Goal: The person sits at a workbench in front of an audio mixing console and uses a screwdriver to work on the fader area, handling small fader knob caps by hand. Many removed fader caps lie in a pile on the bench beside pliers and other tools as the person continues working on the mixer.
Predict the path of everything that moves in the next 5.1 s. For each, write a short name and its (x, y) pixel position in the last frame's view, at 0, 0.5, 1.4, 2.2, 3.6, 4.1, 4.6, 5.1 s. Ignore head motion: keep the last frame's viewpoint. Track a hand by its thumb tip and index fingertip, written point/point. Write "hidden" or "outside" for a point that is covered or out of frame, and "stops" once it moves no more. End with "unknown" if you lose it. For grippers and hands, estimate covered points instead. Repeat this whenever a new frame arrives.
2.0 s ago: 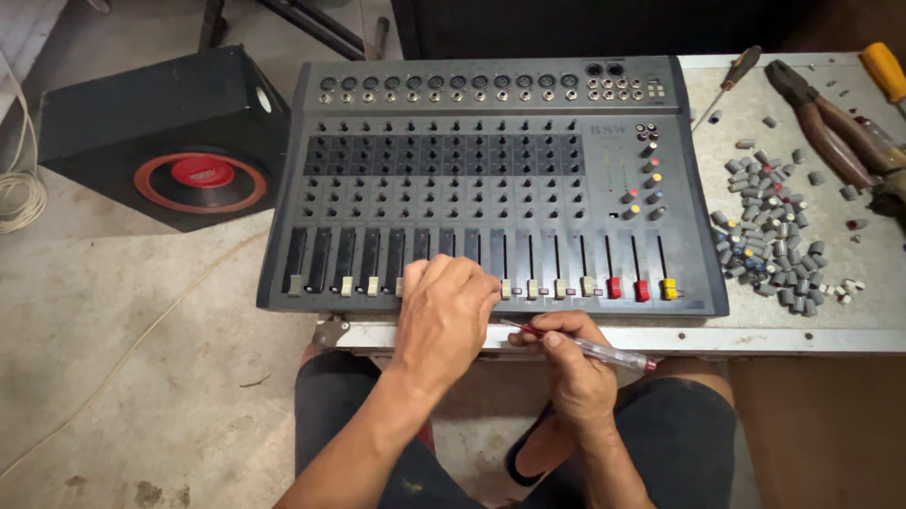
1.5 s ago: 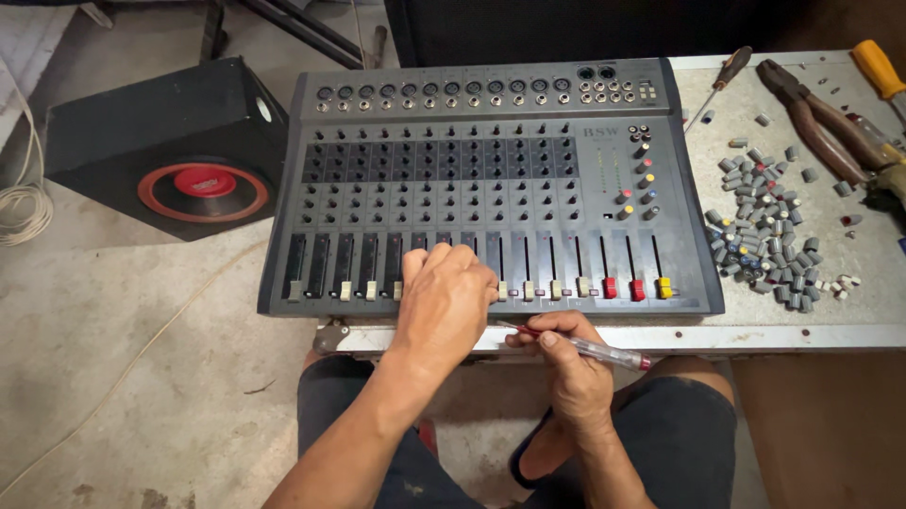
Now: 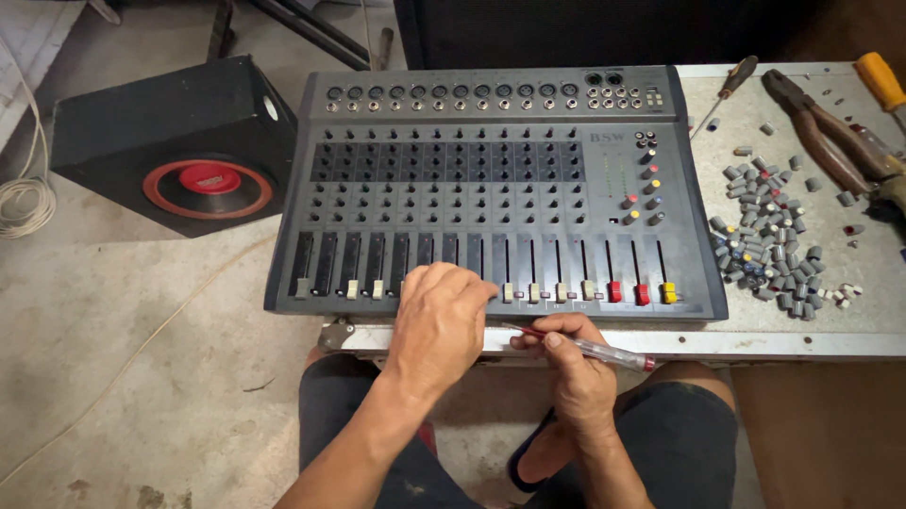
clear tester screwdriver with red ends: (586, 348) (591, 350) (594, 351) (591, 349) (588, 360) (744, 403) (900, 387) (892, 326)
left hand: (481, 300)/(492, 291) (482, 317)/(492, 297) (479, 318)/(488, 297) (473, 324)/(472, 306) (502, 347)/(499, 336) (697, 393)/(701, 369) (776, 413)/(805, 387) (761, 394)/(780, 361)
right hand: (552, 337)/(542, 327) (560, 336)/(549, 325) (563, 333)/(551, 320) (559, 334)/(551, 318) (556, 336)/(554, 318) (729, 361)/(729, 349) (882, 347)/(903, 349) (866, 303)/(895, 305)

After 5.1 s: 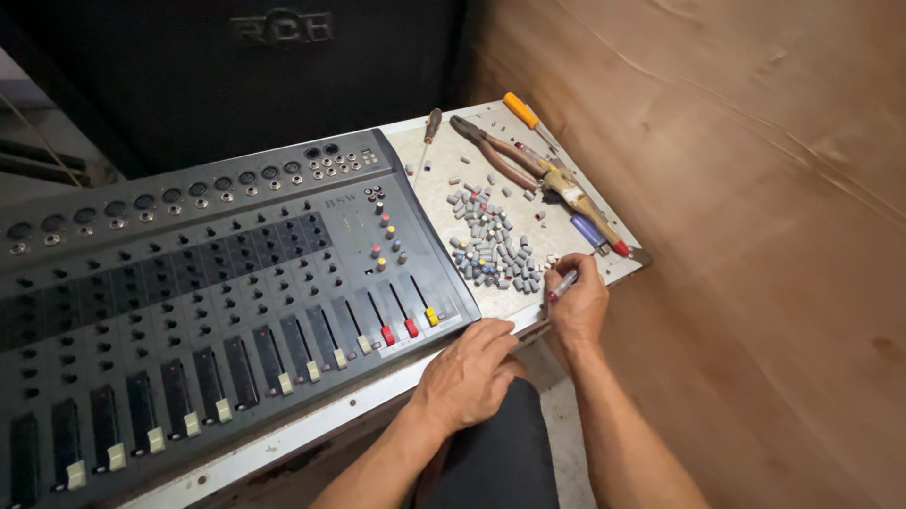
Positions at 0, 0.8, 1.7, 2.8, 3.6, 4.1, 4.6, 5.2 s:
clear tester screwdriver with red ends: (568, 281) (526, 383) (361, 441) (370, 418) (356, 425) (352, 425) stops
left hand: (508, 373)/(510, 341) (480, 359)/(489, 339) (279, 469)/(275, 445) (252, 447)/(242, 433) (241, 439)/(252, 420) (243, 439)/(252, 418) (251, 439)/(254, 422) (254, 440)/(254, 424)
right hand: (549, 272)/(563, 266) (499, 358)/(511, 355) (321, 445)/(334, 422) (338, 410)/(319, 403) (313, 430)/(312, 413) (312, 433)/(308, 417) (312, 432)/(308, 419) (305, 435)/(302, 424)

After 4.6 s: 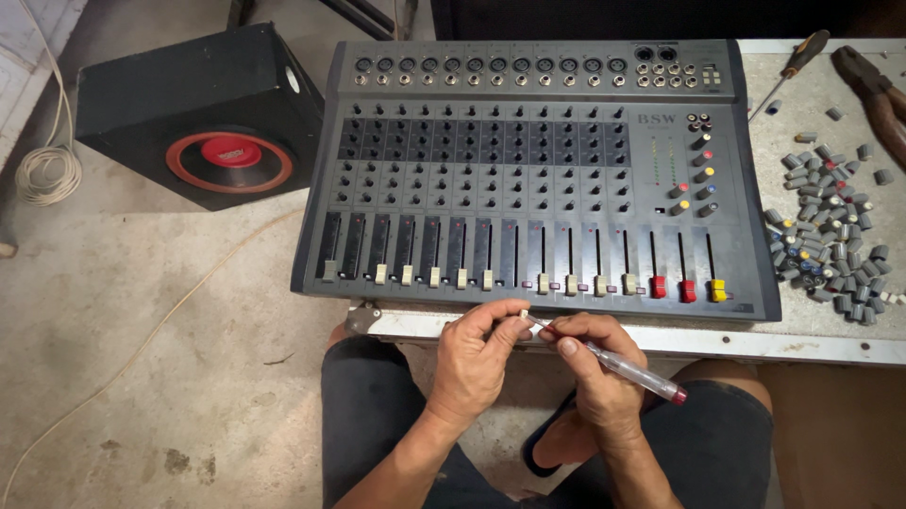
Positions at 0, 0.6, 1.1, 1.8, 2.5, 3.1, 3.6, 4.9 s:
clear tester screwdriver with red ends: (609, 359) (602, 358) (599, 362) (619, 342) (622, 336) stops
small white plastic cap: (524, 314) (523, 314) (524, 315) (526, 321) (530, 322) (531, 327) stops
left hand: (524, 320)/(526, 306) (524, 322)/(525, 308) (517, 320)/(524, 307) (526, 326)/(528, 319) (532, 328)/(533, 323) (530, 333)/(531, 322) (535, 336)/(530, 323) (538, 341)/(533, 325)

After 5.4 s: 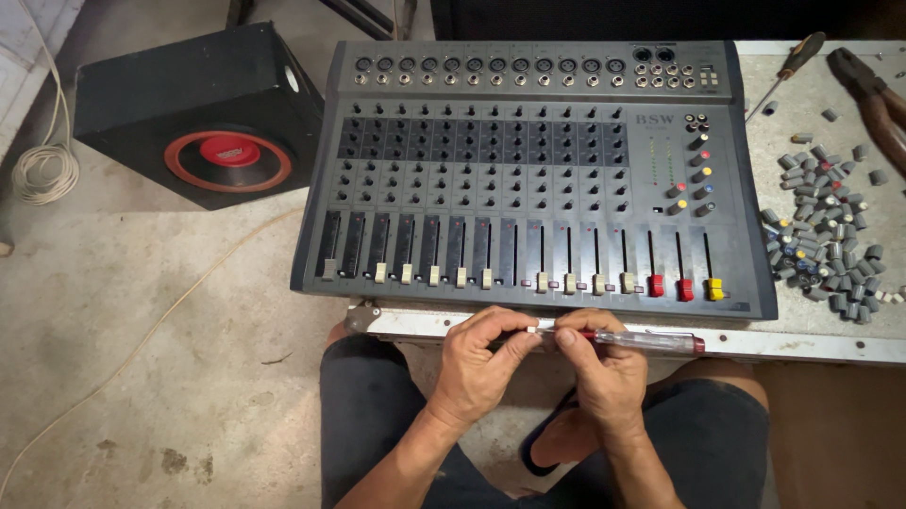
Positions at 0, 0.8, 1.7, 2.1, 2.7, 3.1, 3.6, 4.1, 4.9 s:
clear tester screwdriver with red ends: (623, 338) (620, 337) (622, 337) (622, 336) (633, 332) (629, 332) (625, 336) (608, 365) (587, 359)
small white plastic cap: (532, 329) (530, 326) (531, 326) (531, 326) (518, 319) (507, 313) (515, 315) (501, 299) (513, 281)
left hand: (536, 336)/(531, 325) (532, 333)/(530, 319) (535, 336)/(533, 316) (534, 333)/(533, 319) (519, 323)/(521, 318) (500, 317)/(511, 309) (510, 319)/(514, 311) (496, 302)/(491, 294) (506, 285)/(508, 276)
right hand: (564, 335)/(566, 326) (564, 332)/(562, 326) (564, 327)/(566, 337) (564, 334)/(564, 323) (578, 329)/(575, 325) (574, 329)/(570, 324) (568, 328)/(566, 320) (552, 331)/(556, 316) (548, 322)/(553, 307)

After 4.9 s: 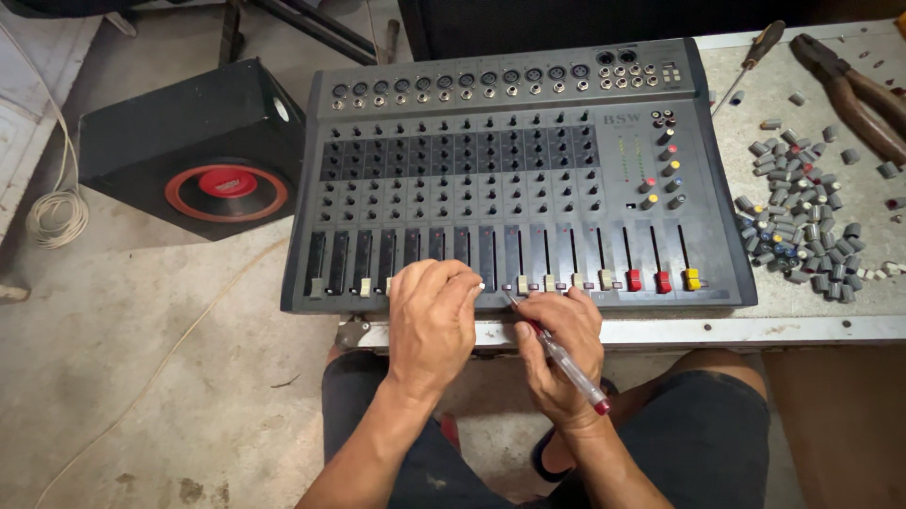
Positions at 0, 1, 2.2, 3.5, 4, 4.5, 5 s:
clear tester screwdriver with red ends: (559, 356) (626, 367) (654, 368) (575, 428) (617, 381) stops
small white plastic cap: (481, 286) (508, 317) (485, 312) (504, 330) stops
left hand: (476, 290)/(476, 281) (495, 318)/(511, 316) (471, 312)/(480, 307) (496, 333)/(500, 321) (484, 329)/(499, 327) (496, 331)/(509, 330) (497, 337)/(503, 326)
right hand: (520, 323)/(522, 309) (556, 342)/(561, 331) (581, 351)/(580, 345) (513, 365)/(523, 358) (552, 358)/(553, 344) (547, 360)/(551, 345) (542, 357)/(544, 346)

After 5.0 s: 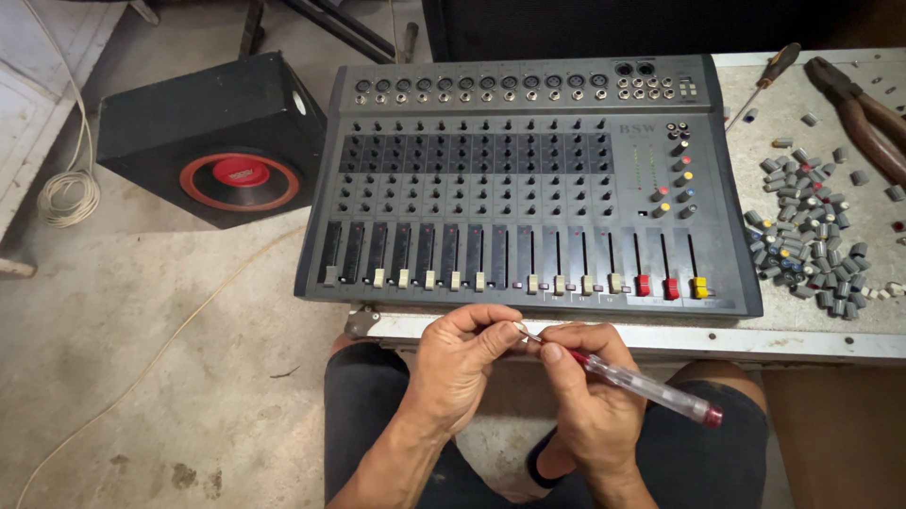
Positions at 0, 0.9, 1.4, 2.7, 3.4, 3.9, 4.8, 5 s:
clear tester screwdriver with red ends: (621, 376) (620, 381) (622, 364) (624, 383) (624, 381) (623, 373) (633, 352) (635, 350)
small white plastic cap: (518, 327) (520, 329) (517, 329) (513, 329) (520, 326) (522, 327) (495, 308) (494, 309)
left hand: (509, 329)/(516, 318) (508, 332)/(515, 322) (510, 331)/(519, 327) (495, 324)/(511, 328) (506, 324)/(516, 324) (513, 326)/(527, 329) (490, 308)/(501, 311) (489, 318)/(486, 312)
right hand: (553, 351)/(555, 340) (549, 351)/(551, 340) (555, 344)/(551, 339) (550, 357)/(557, 343) (548, 352)/(554, 339) (548, 349)/(550, 336) (565, 349)/(554, 346) (566, 337)/(560, 332)

